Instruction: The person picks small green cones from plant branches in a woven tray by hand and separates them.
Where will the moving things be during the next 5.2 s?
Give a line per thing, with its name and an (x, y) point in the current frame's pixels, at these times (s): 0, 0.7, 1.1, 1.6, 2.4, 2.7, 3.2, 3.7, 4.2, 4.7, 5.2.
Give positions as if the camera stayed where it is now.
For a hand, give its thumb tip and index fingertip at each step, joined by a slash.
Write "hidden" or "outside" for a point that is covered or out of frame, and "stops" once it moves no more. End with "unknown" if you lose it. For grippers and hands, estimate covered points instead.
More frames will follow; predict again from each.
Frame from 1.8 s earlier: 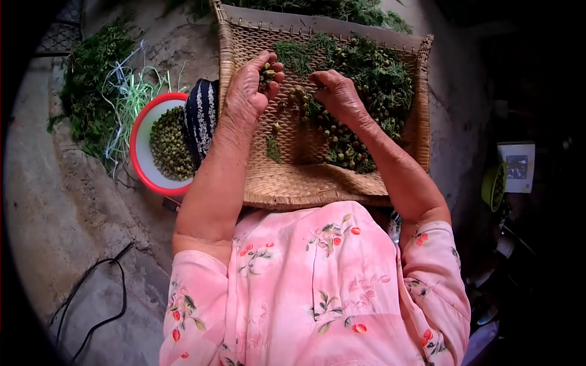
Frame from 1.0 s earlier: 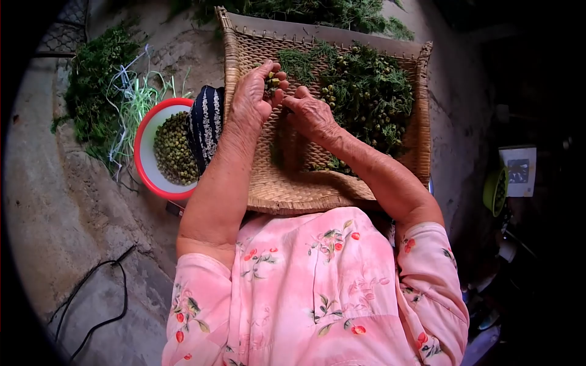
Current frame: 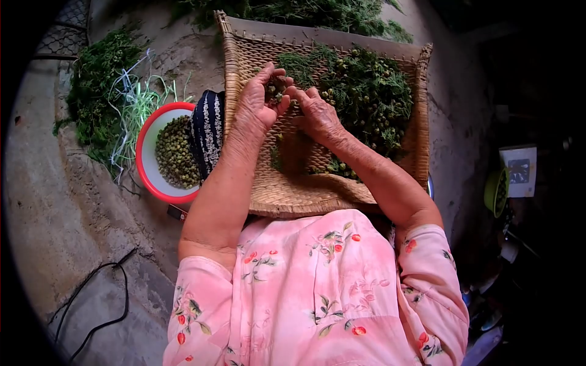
handful of small green cones: (274, 91) (278, 97) (277, 94) (268, 84) (269, 86) (270, 88) (275, 93) (272, 89) (274, 92) (287, 99) (251, 77)
left hand: (268, 63)/(282, 72) (267, 67)/(281, 76) (262, 65)/(280, 72) (248, 61)/(270, 64) (253, 61)/(272, 66) (252, 63)/(272, 66) (266, 66)/(281, 74) (265, 62)/(278, 70) (265, 64)/(280, 71) (277, 70)/(294, 77) (232, 50)/(254, 52)
right hand: (298, 120)/(294, 97) (289, 92)/(290, 81) (299, 92)/(307, 87) (314, 93)/(314, 81) (281, 139)/(279, 139) (296, 117)/(296, 110) (302, 113)/(302, 106) (301, 162)/(302, 160) (291, 157)/(289, 153) (302, 92)/(300, 75) (309, 112)/(307, 102)

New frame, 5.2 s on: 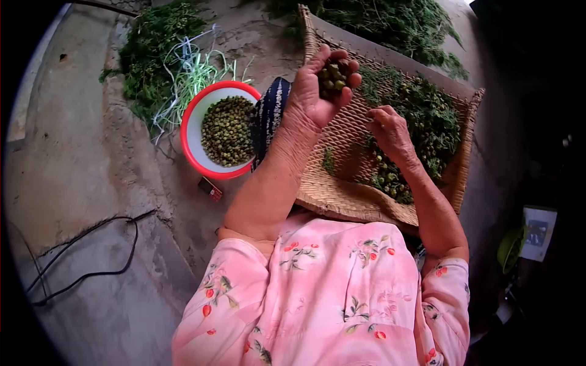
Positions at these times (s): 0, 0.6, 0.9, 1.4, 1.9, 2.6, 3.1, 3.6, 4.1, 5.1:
handful of small green cones: hidden hidden hidden hidden hidden hidden hidden hidden (355, 61) (345, 48)
left hand: (321, 47)/(341, 56) (177, 128)/(192, 136) (199, 82)/(213, 76) (308, 57)/(310, 53) (301, 57)/(303, 50) (319, 44)/(320, 40) (313, 23)/(315, 21) (355, 32)/(360, 34) (362, 39)/(368, 52) (349, 27)/(355, 33)
right hand: (370, 123)/(370, 114) (383, 120)/(382, 111) (375, 152)/(372, 149) (380, 134)/(373, 121) (375, 114)/(378, 101) (348, 150)/(337, 142) (353, 157)/(352, 155) (359, 131)/(365, 121) (378, 92)/(381, 77) (348, 90)/(351, 82)

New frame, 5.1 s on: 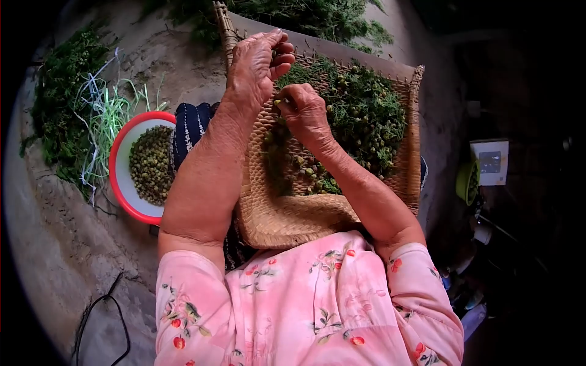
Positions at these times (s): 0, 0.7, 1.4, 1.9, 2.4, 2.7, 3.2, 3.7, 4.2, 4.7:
handful of small green cones: (275, 58) (280, 62) (286, 67) (284, 66) (286, 69) (287, 75) (286, 76) (286, 76) (298, 82) (288, 76)
left hand: (278, 31)/(284, 36) (278, 38)/(286, 46) (287, 40)/(295, 50) (284, 38)/(294, 48) (286, 41)/(295, 50) (288, 45)/(296, 56) (289, 46)/(296, 60) (291, 45)/(298, 57) (303, 49)/(311, 66) (294, 46)/(301, 58)
right hand: (283, 104)/(285, 94) (300, 86)/(301, 76) (321, 107)/(317, 96) (303, 122)/(300, 103) (306, 121)/(298, 109) (320, 99)/(318, 89) (320, 135)/(320, 125) (311, 144)/(312, 129) (320, 85)/(328, 73) (327, 139)/(331, 129)

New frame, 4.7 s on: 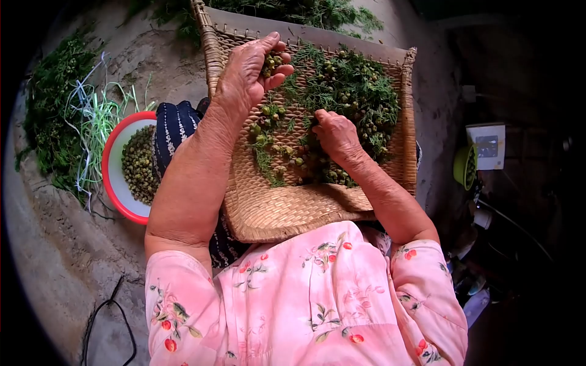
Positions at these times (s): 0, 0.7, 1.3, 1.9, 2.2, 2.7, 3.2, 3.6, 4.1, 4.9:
left hand: (274, 33)/(283, 45) (269, 29)/(279, 40) (271, 34)/(281, 44) (273, 33)/(280, 45) (271, 33)/(278, 43) (271, 33)/(278, 42) (266, 30)/(281, 45) (261, 28)/(275, 43) (261, 27)/(272, 39) (255, 27)/(273, 40)
right hand: (317, 126)/(320, 116) (305, 132)/(308, 122) (307, 113)/(311, 107) (288, 129)/(286, 118) (323, 109)/(322, 103) (300, 109)/(303, 102) (303, 85)/(306, 78) (295, 77)/(293, 72) (281, 111)/(279, 99) (273, 113)/(269, 103)

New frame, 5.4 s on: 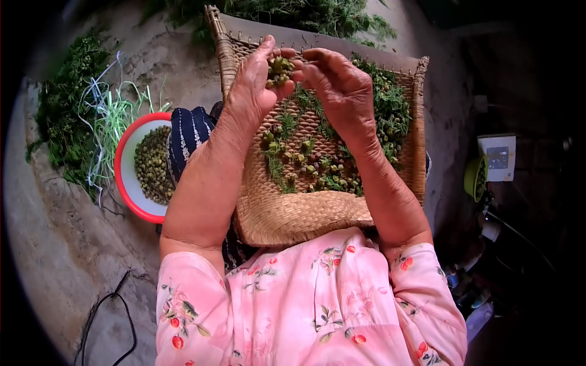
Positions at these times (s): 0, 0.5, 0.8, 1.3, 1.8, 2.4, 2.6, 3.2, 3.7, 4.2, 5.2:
handful of small green cones: (279, 70) (274, 69) (276, 67) (276, 68) (276, 67) (273, 64) (284, 66) (136, 141) hidden hidden hidden
left hand: (270, 38)/(290, 51) (268, 38)/(286, 49) (269, 37)/(285, 48) (268, 36)/(286, 48) (265, 37)/(283, 48) (263, 34)/(281, 42) (274, 38)/(289, 48) (114, 126)/(126, 118) (116, 194)/(126, 189) (244, 83)/(263, 79) (279, 99)/(290, 107)
right hand: (303, 70)/(304, 58) (306, 143)/(309, 134) (286, 129)/(283, 123) (286, 123)/(278, 114) (299, 66)/(297, 51) (278, 124)/(282, 113) (311, 81)/(317, 63) (325, 99)/(322, 88) (322, 104)/(318, 96) (294, 152)/(294, 144) (314, 117)/(310, 112)

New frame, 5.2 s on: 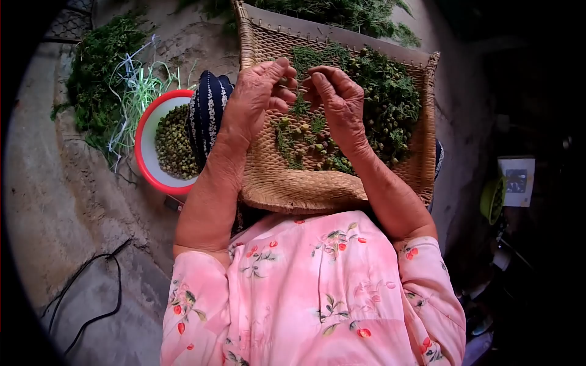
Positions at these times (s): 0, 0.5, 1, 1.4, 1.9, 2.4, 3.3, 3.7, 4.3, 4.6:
handful of small green cones: hidden hidden hidden (286, 80) (280, 85) (282, 85) (271, 74) (273, 74) (280, 81) (281, 85)
left hand: (282, 61)/(293, 72) (282, 63)/(293, 67) (306, 77)/(309, 83) (288, 62)/(295, 66) (290, 63)/(293, 66) (290, 61)/(295, 70) (274, 50)/(285, 58) (274, 48)/(285, 57) (281, 53)/(293, 63) (285, 56)/(298, 70)
right hand: (313, 79)/(310, 75) (298, 114)/(297, 107) (305, 92)/(306, 82) (307, 128)/(302, 117) (301, 127)/(302, 117) (306, 104)/(310, 96) (278, 136)/(279, 117) (295, 119)/(286, 114) (308, 84)/(311, 78) (314, 89)/(316, 72)

